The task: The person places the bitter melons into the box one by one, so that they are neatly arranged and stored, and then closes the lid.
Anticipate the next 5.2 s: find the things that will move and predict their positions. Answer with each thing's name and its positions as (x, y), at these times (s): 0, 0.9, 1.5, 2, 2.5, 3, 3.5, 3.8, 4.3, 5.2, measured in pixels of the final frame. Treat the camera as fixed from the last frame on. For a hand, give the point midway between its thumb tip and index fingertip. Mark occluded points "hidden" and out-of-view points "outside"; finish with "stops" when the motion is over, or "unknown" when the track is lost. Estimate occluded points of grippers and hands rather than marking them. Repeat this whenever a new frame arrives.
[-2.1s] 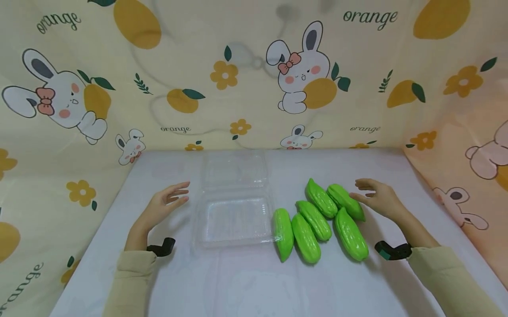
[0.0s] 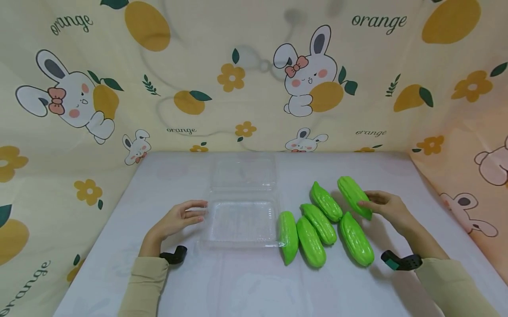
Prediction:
green bitter melon: (354, 197) (339, 199) (326, 201) (314, 204) (302, 205) (288, 206) (276, 206) (269, 208) (258, 209) (241, 211)
right hand: (364, 197) (351, 199) (339, 201) (327, 204) (314, 206) (300, 208) (287, 209) (281, 210) (270, 211) (251, 214)

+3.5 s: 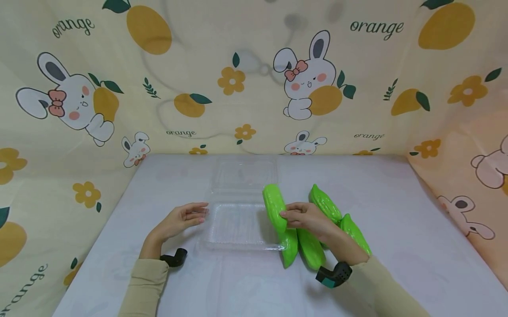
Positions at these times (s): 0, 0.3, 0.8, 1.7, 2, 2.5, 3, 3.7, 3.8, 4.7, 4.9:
green bitter melon: (275, 209) (269, 211) (258, 211) (240, 213) (235, 216) (227, 219) (220, 221) stops
right hand: (287, 212) (281, 212) (269, 214) (251, 216) (245, 219) (235, 223) (234, 224) (238, 225) (240, 226) (259, 228) (263, 229)

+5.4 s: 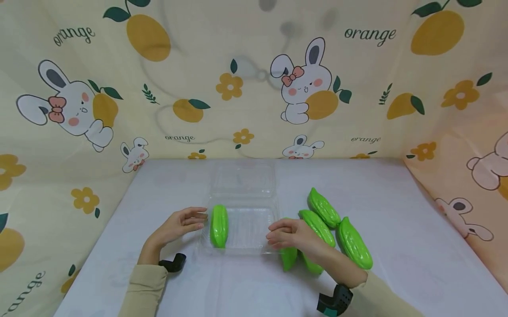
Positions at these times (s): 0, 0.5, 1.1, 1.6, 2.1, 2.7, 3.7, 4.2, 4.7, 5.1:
right hand: (274, 233) (292, 231) (314, 229) (330, 228) (348, 232) (364, 235) (364, 240) (362, 242) (365, 239) (366, 234)

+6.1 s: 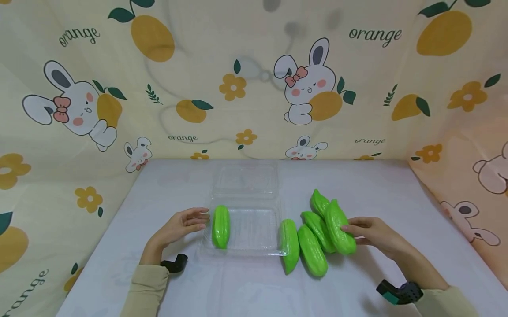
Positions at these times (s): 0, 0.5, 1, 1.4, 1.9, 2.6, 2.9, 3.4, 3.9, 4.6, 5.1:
green bitter melon: (340, 228) (328, 226) (317, 225) (309, 223) (299, 223) (287, 224) (284, 224) (276, 223) (266, 223) (251, 225) (243, 224)
right hand: (347, 227) (338, 224) (327, 222) (318, 220) (308, 221) (296, 221) (291, 220) (284, 219) (274, 220) (259, 223) (252, 222)

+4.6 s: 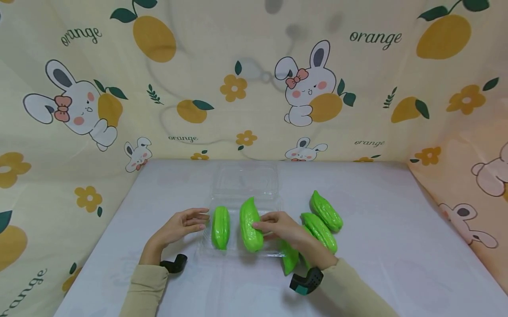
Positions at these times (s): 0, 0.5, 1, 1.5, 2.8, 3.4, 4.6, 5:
green bitter melon: (251, 225) (243, 224) (238, 224) (237, 226) stops
right hand: (259, 223) (252, 223) (247, 224) (245, 227) (254, 225) (262, 224) (283, 217) (292, 216)

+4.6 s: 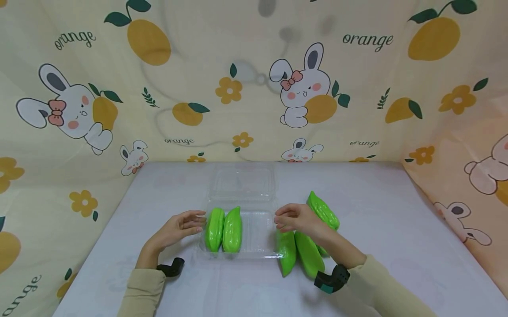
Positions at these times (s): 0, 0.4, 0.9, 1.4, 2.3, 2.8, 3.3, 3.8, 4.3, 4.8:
right hand: (280, 218) (288, 217) (300, 217) (311, 213) (332, 201) (333, 205) (329, 210) (328, 211) (331, 208) (329, 206)

